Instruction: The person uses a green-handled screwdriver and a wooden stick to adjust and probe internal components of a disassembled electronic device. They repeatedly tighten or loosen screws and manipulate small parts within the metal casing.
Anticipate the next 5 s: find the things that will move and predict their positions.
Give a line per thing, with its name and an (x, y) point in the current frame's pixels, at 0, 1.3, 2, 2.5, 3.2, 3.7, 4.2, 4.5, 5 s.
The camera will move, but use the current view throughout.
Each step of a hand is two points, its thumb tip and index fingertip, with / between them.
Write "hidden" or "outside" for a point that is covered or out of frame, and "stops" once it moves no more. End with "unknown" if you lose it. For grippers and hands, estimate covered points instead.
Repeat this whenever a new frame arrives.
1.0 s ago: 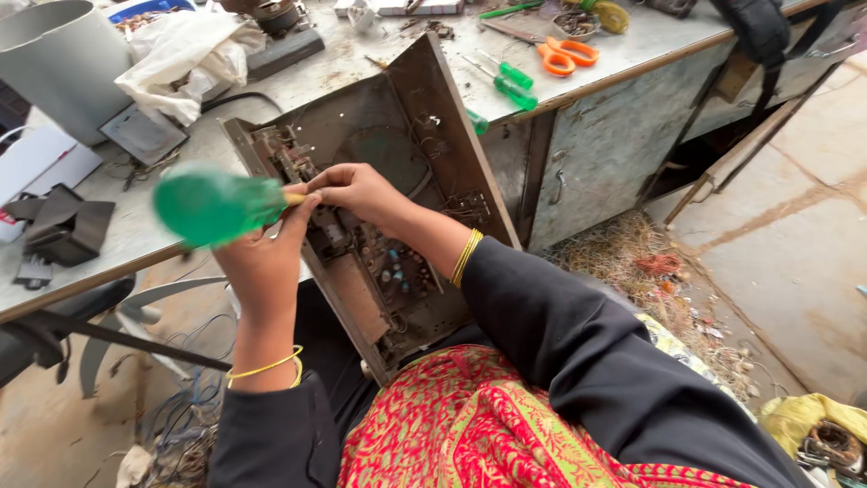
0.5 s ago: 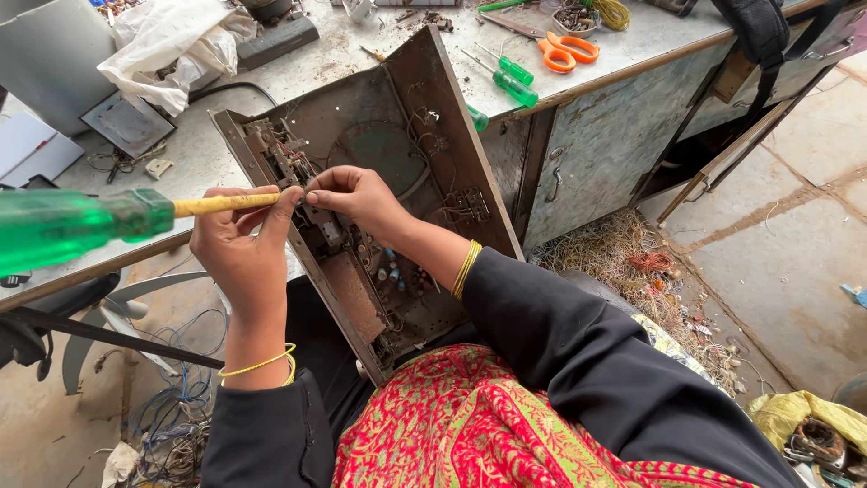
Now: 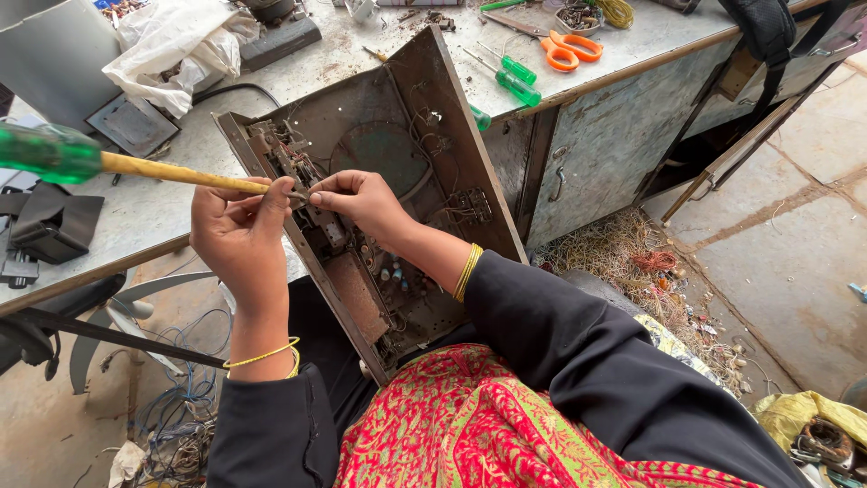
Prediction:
long green-handled screwdriver with yellow shaft: (169, 172) (220, 298) (102, 243) (94, 245) (197, 268) (180, 261) (165, 281) (186, 279) (178, 281)
left hand: (286, 181)/(257, 187) (281, 205)/(263, 208) (100, 283)/(122, 268) (72, 301)/(95, 281) (144, 239)/(162, 230) (128, 265)/(112, 208) (164, 227)/(162, 202) (193, 225)/(191, 202) (192, 224)/(189, 203)
right hand: (306, 194)/(302, 189) (318, 197)/(313, 189) (332, 199)/(327, 195) (335, 199)/(325, 190) (339, 200)/(328, 191) (339, 202)/(333, 200) (340, 199)/(330, 193) (340, 197)/(328, 194) (336, 193)/(328, 189)

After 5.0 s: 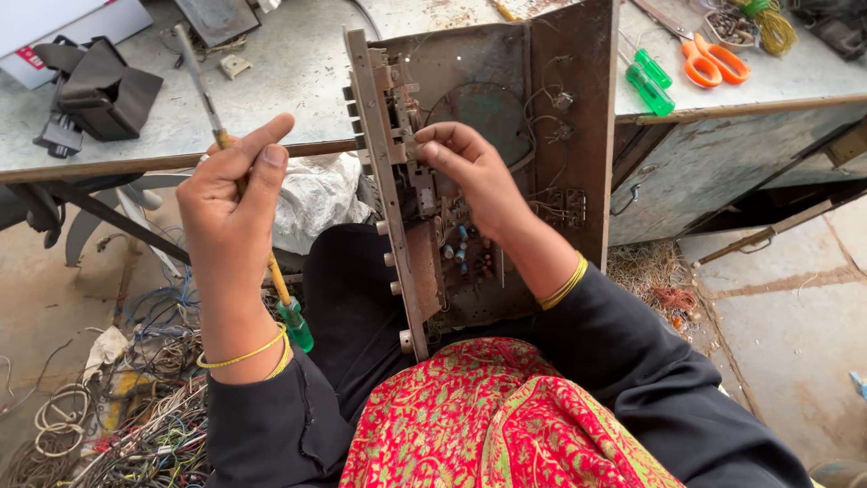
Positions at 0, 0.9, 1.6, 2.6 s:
long green-handled screwdriver with yellow shaft: (249, 210) (259, 220) (326, 144) (360, 181)
open metal casing of electronic device: (488, 176) (485, 194) (484, 178) (489, 190)
left hand: (283, 149)/(281, 121) (299, 161)/(301, 135) (380, 161)/(363, 131) (412, 178)/(405, 157)
right hand: (428, 152)/(418, 144) (434, 167)/(419, 160) (446, 170)/(433, 159) (421, 171)/(418, 166)

